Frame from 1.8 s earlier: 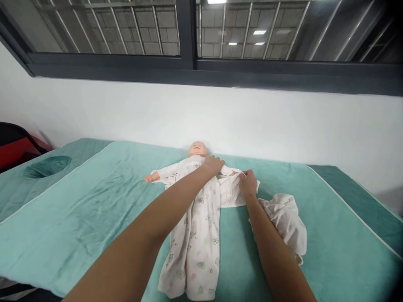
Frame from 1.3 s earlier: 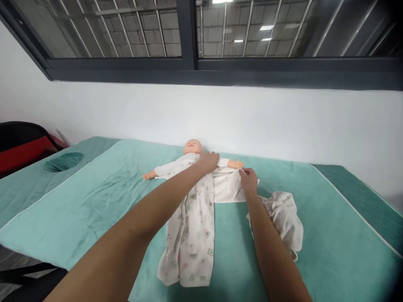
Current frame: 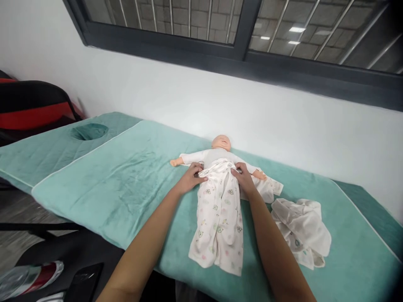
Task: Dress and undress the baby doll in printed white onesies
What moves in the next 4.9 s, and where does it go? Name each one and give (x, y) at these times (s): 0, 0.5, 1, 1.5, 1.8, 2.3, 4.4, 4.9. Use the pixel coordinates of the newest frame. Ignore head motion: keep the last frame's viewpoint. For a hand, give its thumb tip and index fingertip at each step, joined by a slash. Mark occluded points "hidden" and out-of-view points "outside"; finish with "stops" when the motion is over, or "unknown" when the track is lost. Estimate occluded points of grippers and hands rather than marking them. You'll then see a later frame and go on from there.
white baby pants with pink and green print: (219, 214) (219, 219) (217, 221) (220, 224) (221, 228) (223, 235) (183, 237) (185, 229)
left hand: (208, 178)/(203, 176) (205, 174)/(198, 181) (206, 183)/(204, 179) (206, 198)/(201, 197) (209, 225)/(203, 206) (209, 228)/(204, 214) (197, 218)/(196, 201) (210, 185)/(220, 192)
right hand: (232, 170)/(235, 169) (233, 170)/(240, 178) (233, 192)/(237, 189) (238, 195)/(241, 198) (230, 220)/(241, 199) (235, 219)/(235, 217) (239, 178)/(240, 180) (226, 152)/(231, 153)

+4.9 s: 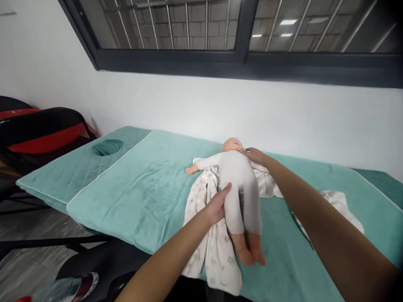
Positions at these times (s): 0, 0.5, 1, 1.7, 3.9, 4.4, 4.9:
baby doll with white cloth body: (236, 174) (197, 152) (173, 153) stops
white baby pants with pink and green print: (211, 231) (211, 231) (211, 231) (219, 227) hidden hidden outside
white baby shirt with pink and green print: (263, 181) (263, 181) (263, 181) (238, 192) hidden hidden outside
white baby shirt with teal print: (337, 210) (337, 210) (337, 210) (337, 210) (335, 217) (369, 203) (357, 194)
left hand: (230, 185)/(240, 191) (187, 156)/(199, 164) (154, 164)/(154, 164) (212, 190)/(222, 183) unknown

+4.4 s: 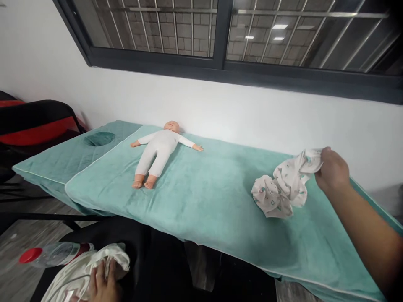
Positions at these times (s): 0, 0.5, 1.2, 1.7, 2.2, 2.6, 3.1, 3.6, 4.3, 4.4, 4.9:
white baby shirt with teal print: (295, 176) (262, 160) (225, 181) (224, 159) (214, 201) (212, 211) (219, 196) (221, 188) (211, 193) (214, 186) (219, 176)
right hand: (326, 146)/(322, 157) (238, 173)/(241, 179) (230, 193)/(226, 189) (253, 154)/(247, 149) unknown

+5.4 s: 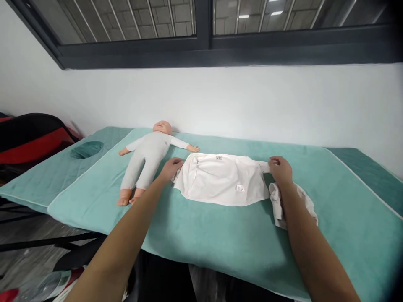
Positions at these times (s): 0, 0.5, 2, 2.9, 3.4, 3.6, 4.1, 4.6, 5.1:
baby doll with white cloth body: (152, 148) (152, 148) (152, 148) (169, 149) (225, 178) (225, 178) (226, 181) (229, 182) (224, 181)
white baby shirt with teal print: (220, 179) (218, 177) (203, 180) (203, 180) (203, 180) (203, 180) (194, 184) (182, 178) (190, 179)
left hand: (185, 162)/(184, 162) (169, 160)/(171, 156) (135, 157)/(134, 157) (155, 154)/(162, 151) (216, 186)/(215, 178) (203, 175)/(204, 173) (189, 158)/(188, 160) (184, 155)/(183, 157) (191, 157)/(191, 159)
right hand: (269, 161)/(269, 158) (220, 191)/(217, 177) (181, 158)/(184, 159) (176, 126)/(175, 130) (227, 151)/(227, 149) (228, 152)/(236, 140) (188, 173)/(192, 168) (194, 162)/(199, 161) (229, 151)/(232, 160)

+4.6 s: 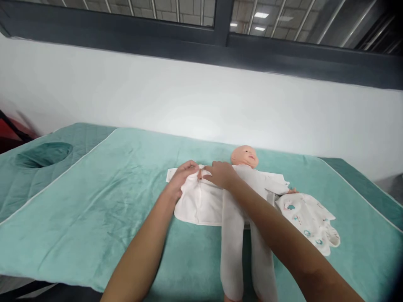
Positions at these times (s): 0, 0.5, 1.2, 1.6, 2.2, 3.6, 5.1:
baby doll with white cloth body: (246, 198) (244, 197) (237, 187) (236, 194) (230, 184) (236, 194) hidden
white baby shirt with teal print: (205, 201) (211, 200) (250, 199) (302, 215) (258, 201) (271, 190) (248, 218)
white baby pants with teal print: (309, 220) (309, 220) (309, 220) (309, 220) (309, 220) (309, 220) (341, 251)
left hand: (199, 168)/(196, 170) (205, 169)/(203, 172) (230, 155)/(228, 159) (271, 178)/(262, 176) (260, 175)/(268, 168) (243, 157)/(245, 160) (274, 276)/(273, 235)
right hand: (205, 175)/(208, 172) (251, 164)/(250, 172) (250, 187)/(251, 178) (248, 186)/(246, 179) (246, 192)/(238, 183) (272, 209)/(257, 181) (335, 223)/(340, 233)

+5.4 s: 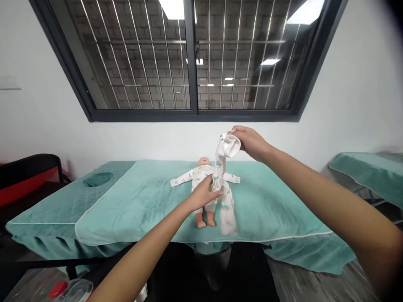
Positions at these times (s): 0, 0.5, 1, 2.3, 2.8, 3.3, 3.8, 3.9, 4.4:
white baby pants with teal print: (225, 178) (221, 163) (206, 192) (193, 199) (198, 189) (200, 192) (203, 212) (203, 216) (209, 229)
left hand: (221, 191)/(219, 176) (179, 168)/(176, 161) (206, 167)/(204, 162) (196, 169)/(197, 169) (202, 175)/(202, 171) (201, 181)/(203, 177) (208, 204)/(211, 201) (210, 203)/(212, 201) (209, 217)/(210, 218)
right hand: (228, 133)/(235, 139) (259, 137)/(268, 145) (209, 178)/(206, 168) (201, 180)/(202, 180) (204, 177)/(203, 182) (205, 181)/(200, 185) (215, 208)/(208, 211) (212, 212)/(207, 213) (216, 222)/(217, 223)

